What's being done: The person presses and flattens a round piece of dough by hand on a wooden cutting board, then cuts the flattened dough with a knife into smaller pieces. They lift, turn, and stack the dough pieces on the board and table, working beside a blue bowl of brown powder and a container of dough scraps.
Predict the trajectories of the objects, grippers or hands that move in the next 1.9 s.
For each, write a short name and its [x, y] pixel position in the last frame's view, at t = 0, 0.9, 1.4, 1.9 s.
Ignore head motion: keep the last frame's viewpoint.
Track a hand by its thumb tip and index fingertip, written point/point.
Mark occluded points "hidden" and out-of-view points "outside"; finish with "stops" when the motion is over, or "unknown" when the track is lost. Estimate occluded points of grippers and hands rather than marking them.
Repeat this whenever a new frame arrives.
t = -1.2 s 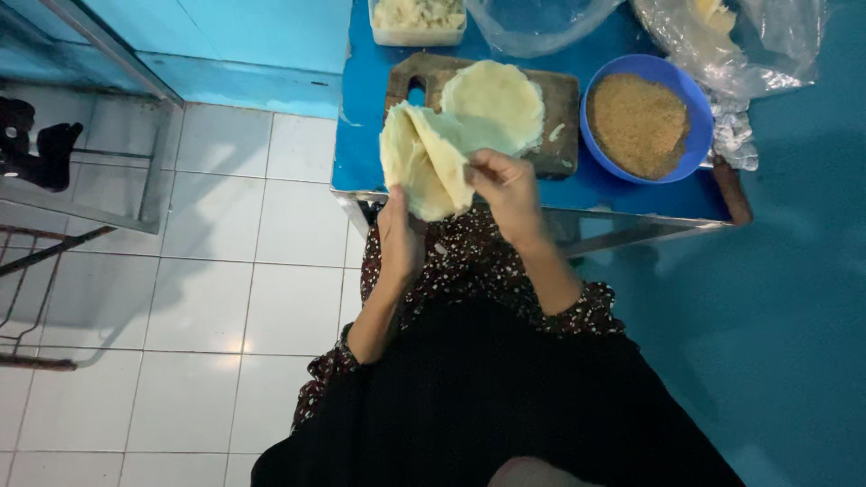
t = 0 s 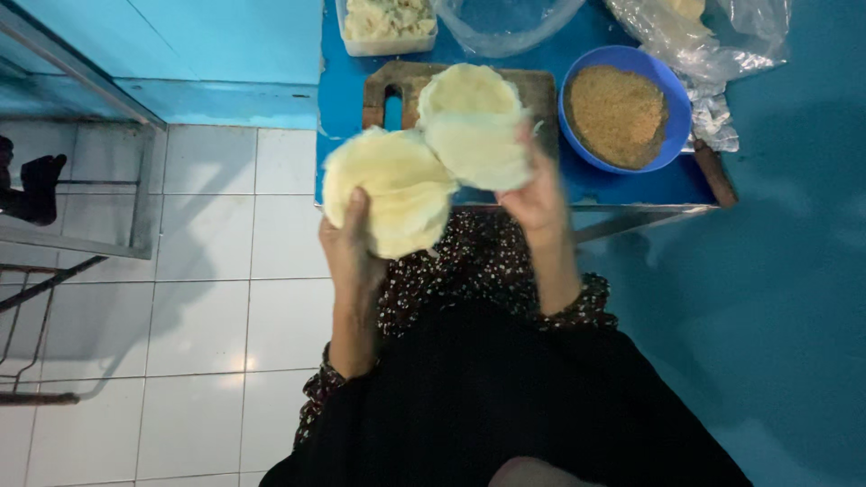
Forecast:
stack of round dough wrappers: [387, 193] [362, 168] [385, 163] [385, 165]
thin round dough wrapper: [478, 149] [469, 103] [493, 102] [493, 102]
thin round dough wrapper: hidden hidden [395, 157] [446, 118]
left hand: [358, 192]/[356, 175] [335, 161]/[336, 151] [341, 167]/[371, 155] [383, 169]/[361, 144]
right hand: [529, 132]/[498, 119] [467, 148]/[459, 140] [439, 187]/[436, 151] [487, 121]/[477, 113]

